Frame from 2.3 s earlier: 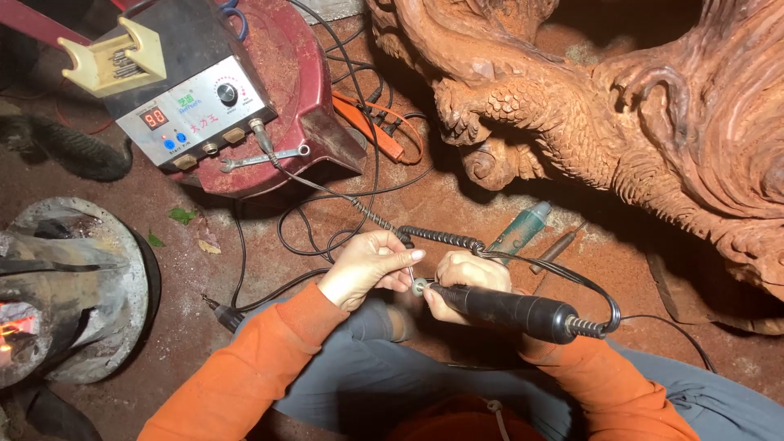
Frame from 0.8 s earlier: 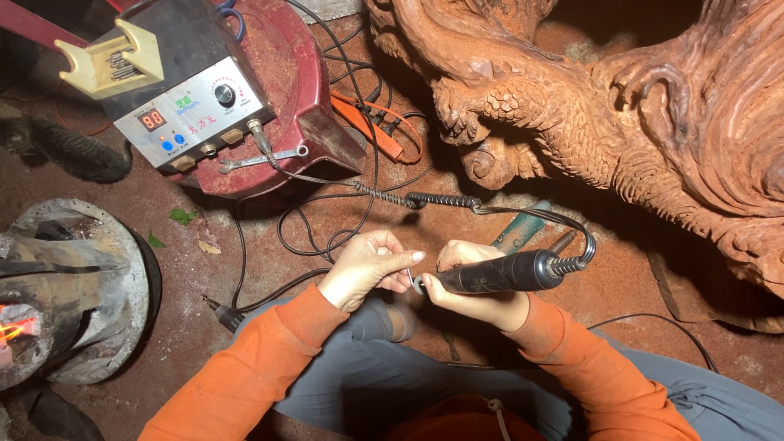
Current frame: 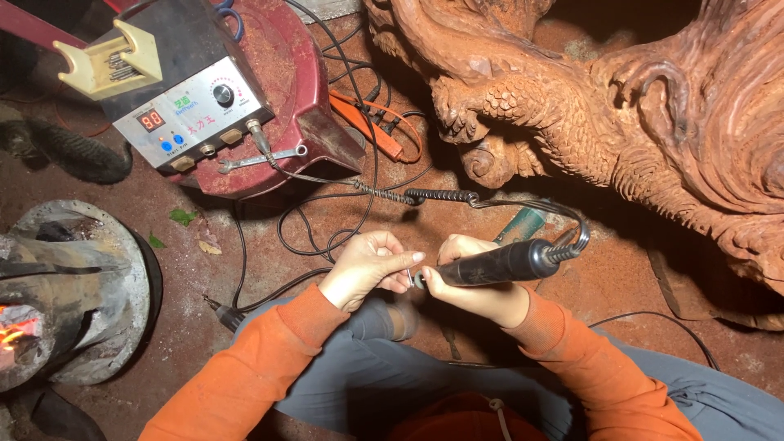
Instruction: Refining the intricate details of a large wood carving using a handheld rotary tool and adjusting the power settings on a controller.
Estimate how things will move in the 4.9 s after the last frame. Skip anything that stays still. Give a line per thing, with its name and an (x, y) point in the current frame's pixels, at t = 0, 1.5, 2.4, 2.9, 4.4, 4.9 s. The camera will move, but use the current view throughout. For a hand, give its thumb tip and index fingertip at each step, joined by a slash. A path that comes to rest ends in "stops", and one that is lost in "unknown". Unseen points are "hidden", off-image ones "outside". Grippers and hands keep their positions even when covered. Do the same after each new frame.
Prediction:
black handheld rotary tool: (496, 266) (505, 331) (510, 344) (506, 344) (521, 288) (517, 296)
right hand: (428, 274)/(451, 278) (426, 289)/(442, 287) (426, 291)/(445, 293) (427, 290)/(446, 291) (436, 277)/(456, 282) (431, 281)/(452, 288)

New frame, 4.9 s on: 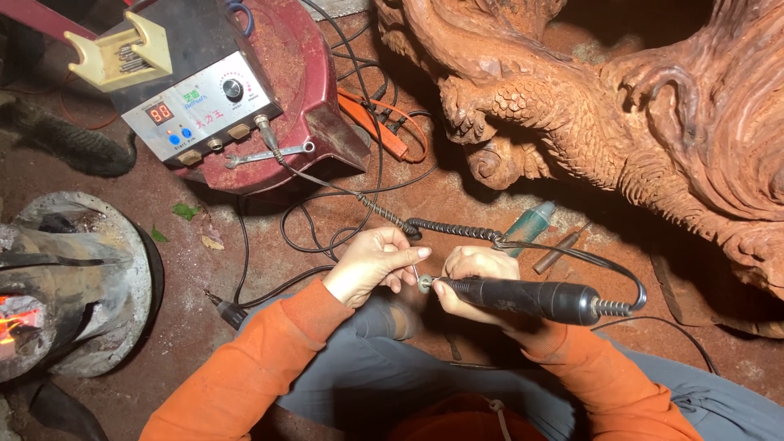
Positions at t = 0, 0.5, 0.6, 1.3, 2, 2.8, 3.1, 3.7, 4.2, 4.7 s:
black handheld rotary tool: (522, 298) (521, 236) (524, 234) (507, 299) (509, 291) (506, 278) (508, 284) (503, 289) (501, 287) (497, 286)
right hand: (435, 281)/(456, 289) (445, 258)/(463, 265) (446, 256)/(465, 265) (430, 281)/(455, 290) (433, 276)/(455, 287) (435, 271)/(459, 280) (435, 273)/(457, 284) stops

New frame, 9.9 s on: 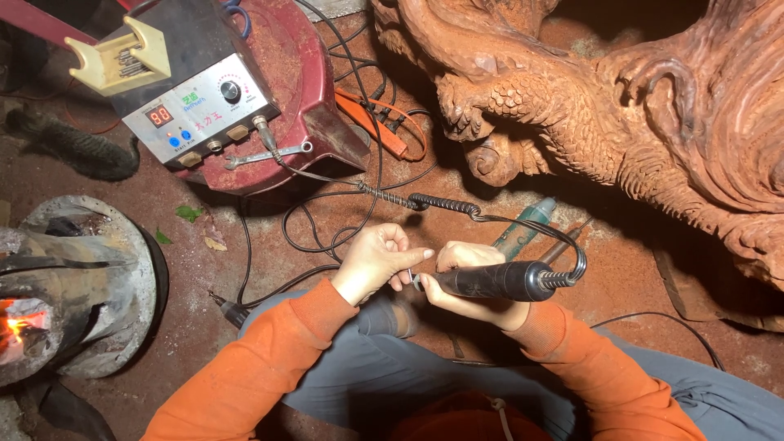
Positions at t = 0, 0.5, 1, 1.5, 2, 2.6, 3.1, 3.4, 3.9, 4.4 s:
black handheld rotary tool: (490, 281) (490, 283) (488, 281) (498, 260) (473, 242) (492, 230) (508, 222) (542, 230) (534, 285) (514, 315)
thin metal carving bit: (409, 276) (411, 276) (411, 278) (411, 266) (420, 255) (426, 250) (422, 226) (415, 234) (421, 245) (419, 247)
left hand: (425, 252)/(402, 255) (426, 252)/(402, 255) (427, 255)/(403, 258) (424, 246)/(403, 252) (430, 227)/(407, 231) (438, 236)/(424, 232) (411, 215)/(415, 210) (409, 220)/(411, 212) (416, 231)/(415, 223) (416, 231)/(414, 226)
right hand: (425, 273)/(449, 283) (424, 273)/(450, 284) (425, 273)/(449, 284) (432, 267)/(451, 271) (421, 269)/(421, 263) (434, 254)/(436, 253) (442, 247)/(440, 235) (457, 237)/(464, 238) (444, 263)/(458, 263) (441, 273)/(453, 272)

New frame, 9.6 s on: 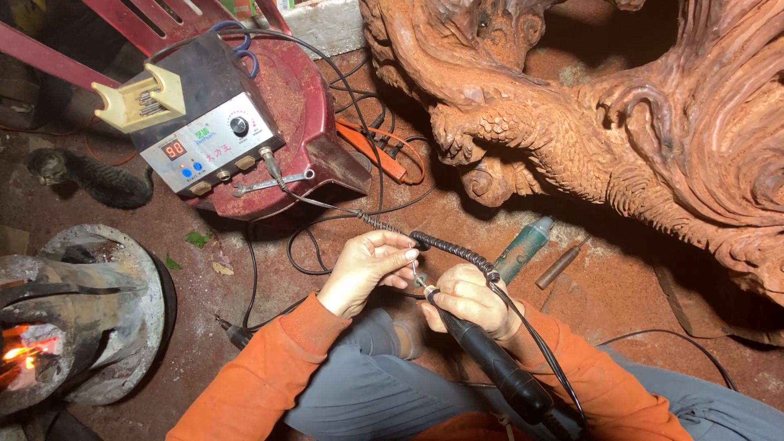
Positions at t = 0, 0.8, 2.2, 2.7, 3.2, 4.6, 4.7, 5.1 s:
black handheld rotary tool: (490, 355) (499, 341) (510, 325) (491, 356) stops
right hand: (422, 300)/(432, 301) (428, 298)/(438, 296) (436, 291)/(447, 290) (425, 306)/(434, 307) stops

